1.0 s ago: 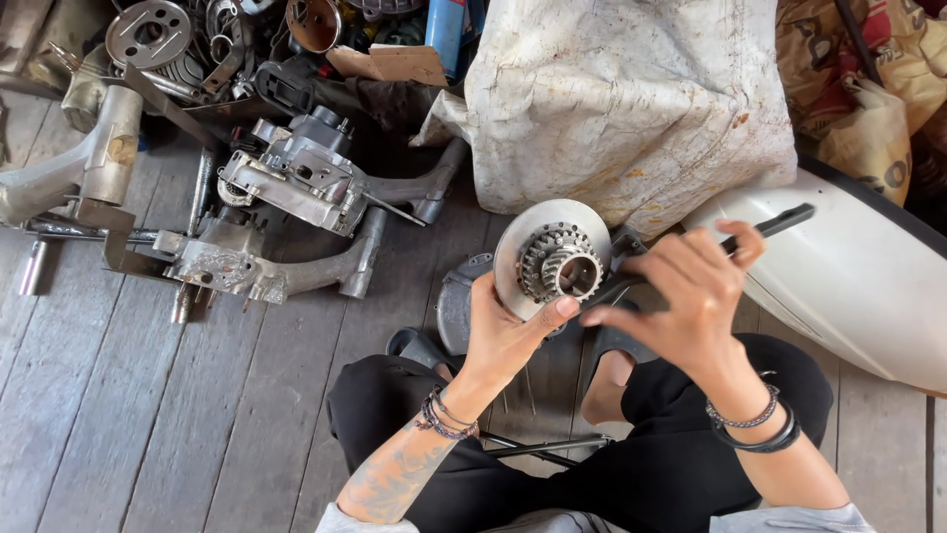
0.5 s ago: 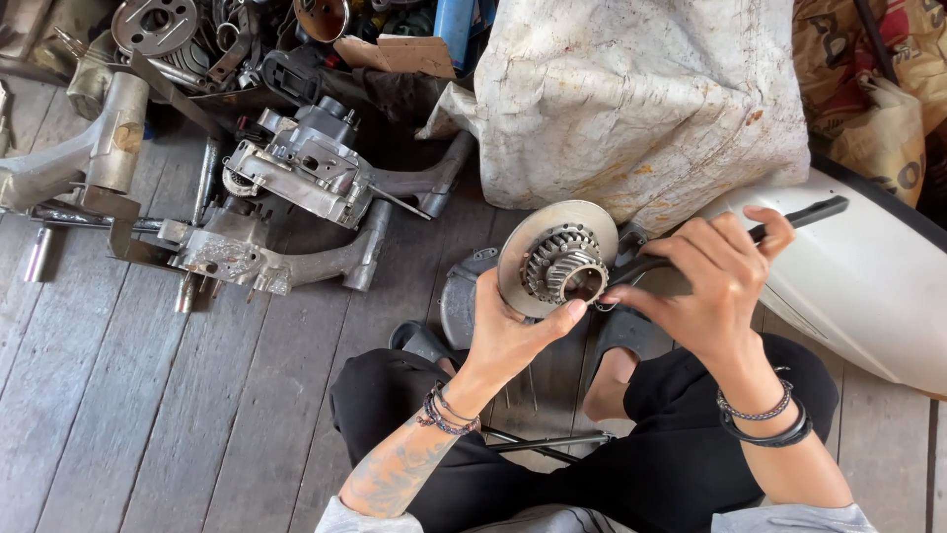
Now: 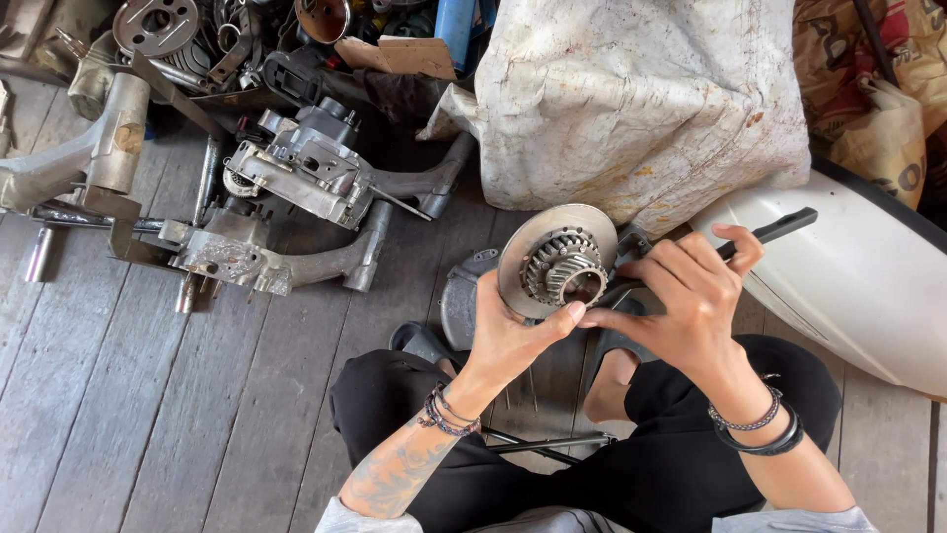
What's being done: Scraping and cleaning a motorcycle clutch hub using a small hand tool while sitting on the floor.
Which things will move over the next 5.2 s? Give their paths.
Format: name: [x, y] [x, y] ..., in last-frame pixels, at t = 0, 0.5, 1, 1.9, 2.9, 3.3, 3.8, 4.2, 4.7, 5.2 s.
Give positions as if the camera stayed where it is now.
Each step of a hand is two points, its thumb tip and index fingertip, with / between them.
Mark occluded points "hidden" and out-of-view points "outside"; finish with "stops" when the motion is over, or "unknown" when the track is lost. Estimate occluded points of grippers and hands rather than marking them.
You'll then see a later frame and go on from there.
metal clutch hub with gears: [559, 264] [562, 264] [563, 262] [568, 264] [572, 266] [568, 267] [579, 271] [572, 275] [576, 281] [579, 287]
long black scraping tool: [707, 255] [725, 242] [713, 250] [724, 251] [735, 245] [726, 251] [675, 243] [640, 263] [650, 249] [636, 264]
left hand: [585, 300]/[572, 283] [588, 301]/[578, 286] [587, 298]/[576, 285] [590, 300]/[579, 285] [588, 306]/[578, 284] [591, 309]/[582, 290] [593, 312]/[577, 262] [585, 319]/[574, 278] [585, 323]/[580, 277] [598, 320]/[587, 257]
right hand: [579, 315]/[633, 277] [598, 292]/[646, 259] [589, 298]/[638, 267] [593, 299]/[639, 264] [605, 296]/[651, 258] [597, 295]/[647, 269] [691, 235]/[668, 237] [636, 260]/[627, 240] [645, 254]/[658, 231] [633, 263]/[642, 258]

